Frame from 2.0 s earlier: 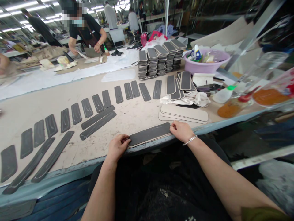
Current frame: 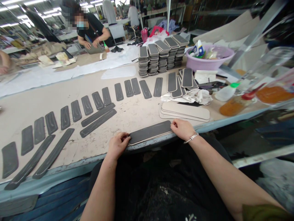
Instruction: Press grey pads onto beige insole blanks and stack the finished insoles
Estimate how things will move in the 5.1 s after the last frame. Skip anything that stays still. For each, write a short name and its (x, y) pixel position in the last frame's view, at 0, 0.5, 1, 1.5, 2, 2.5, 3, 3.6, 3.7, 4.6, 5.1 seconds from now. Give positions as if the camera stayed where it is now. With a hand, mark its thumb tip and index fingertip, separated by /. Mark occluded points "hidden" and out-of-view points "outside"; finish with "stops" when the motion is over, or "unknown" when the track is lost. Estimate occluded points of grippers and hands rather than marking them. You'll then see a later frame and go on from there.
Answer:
right hand: (173, 125)/(174, 127) (173, 125)/(174, 127) (173, 125)/(174, 127) (172, 125)/(173, 127) (173, 125)/(174, 127) (172, 125)/(173, 127) (172, 125)/(173, 127) (173, 125)/(174, 127) (173, 125)/(174, 127) (140, 151)/(139, 132) unknown

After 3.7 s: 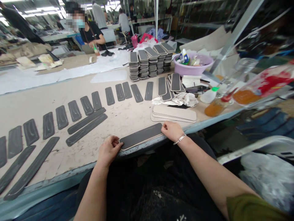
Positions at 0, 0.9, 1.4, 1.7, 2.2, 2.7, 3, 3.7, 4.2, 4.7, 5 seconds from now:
left hand: (122, 143)/(119, 140) (122, 142)/(120, 140) (120, 146)/(119, 142) (121, 147)/(117, 138) (135, 143)/(128, 132) (128, 142)/(122, 137) (123, 139)/(116, 133) (120, 142)/(121, 140) (120, 142)/(121, 140) (117, 137)/(117, 136) (114, 134)/(115, 133)
right hand: (164, 128)/(165, 129) (132, 156)/(131, 137) unknown

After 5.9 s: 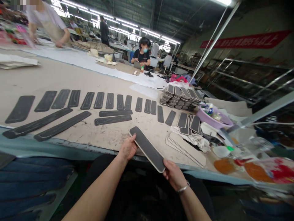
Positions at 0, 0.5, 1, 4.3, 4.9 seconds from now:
grey pad on beige insole blank: (147, 149) (147, 157) (148, 160) (193, 124) (193, 124)
left hand: (135, 134)/(138, 133) (140, 138)/(141, 138) (138, 137)/(141, 139) (147, 143)/(146, 141) (142, 142)/(142, 141)
right hand: (164, 159)/(162, 167) (150, 158)/(148, 159) (146, 153)/(150, 162) unknown

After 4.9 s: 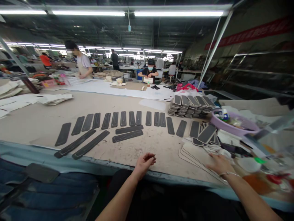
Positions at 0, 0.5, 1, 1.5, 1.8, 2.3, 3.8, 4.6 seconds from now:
long grey pad: (128, 136) (128, 136) (127, 136) (139, 145) (149, 159) (154, 170) (156, 160) (155, 160)
beige insole blank: (202, 156) (172, 155) (155, 158) (161, 159) (163, 164) stops
left hand: (153, 157)/(153, 156) (111, 143)/(113, 143) (113, 143)/(114, 144) (123, 151)/(122, 147) (133, 165)/(132, 162) (142, 162)/(138, 162) (142, 153)/(141, 151) (142, 153)/(141, 151)
right hand: (207, 163)/(209, 155) (179, 152)/(177, 151) (170, 164)/(168, 156) (182, 169)/(183, 159) (185, 171)/(187, 158) (185, 175)/(183, 174) (178, 164)/(179, 164) (178, 165)/(179, 163)

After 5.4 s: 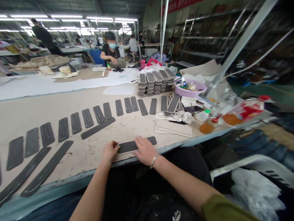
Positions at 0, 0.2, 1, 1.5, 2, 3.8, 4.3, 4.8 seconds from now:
long grey pad: (135, 145) (137, 145) (144, 144) (142, 144) (139, 144) (173, 104) stops
long grey pad: (48, 168) (48, 168) (48, 168) (48, 168) (48, 168) (48, 168) (44, 165) (108, 152)
beige insole blank: (174, 127) (174, 127) (174, 127) (174, 127) (174, 127) hidden (135, 144) (136, 143)
left hand: (119, 146)/(117, 145) (119, 146)/(118, 145) (142, 149)/(136, 139) (130, 152)/(124, 140) (129, 151)/(123, 141) (14, 208)/(16, 198) (14, 195)/(20, 188) (78, 167)/(81, 161)
right hand: (135, 152)/(136, 139) (128, 159)/(130, 144) (150, 151)/(151, 139) (155, 141)/(158, 132) (152, 137)/(156, 141) unknown

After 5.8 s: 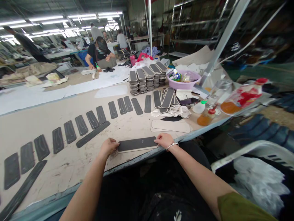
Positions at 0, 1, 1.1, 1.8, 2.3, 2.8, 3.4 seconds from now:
long grey pad: (137, 144) (139, 144) (139, 144) (138, 145) (139, 144) (138, 145) (144, 144)
left hand: (119, 143)/(116, 142) (119, 145)/(117, 143) (119, 145)/(117, 143) (119, 145)/(117, 143) (118, 145)/(116, 144) (154, 153)/(149, 141) (131, 151)/(128, 140)

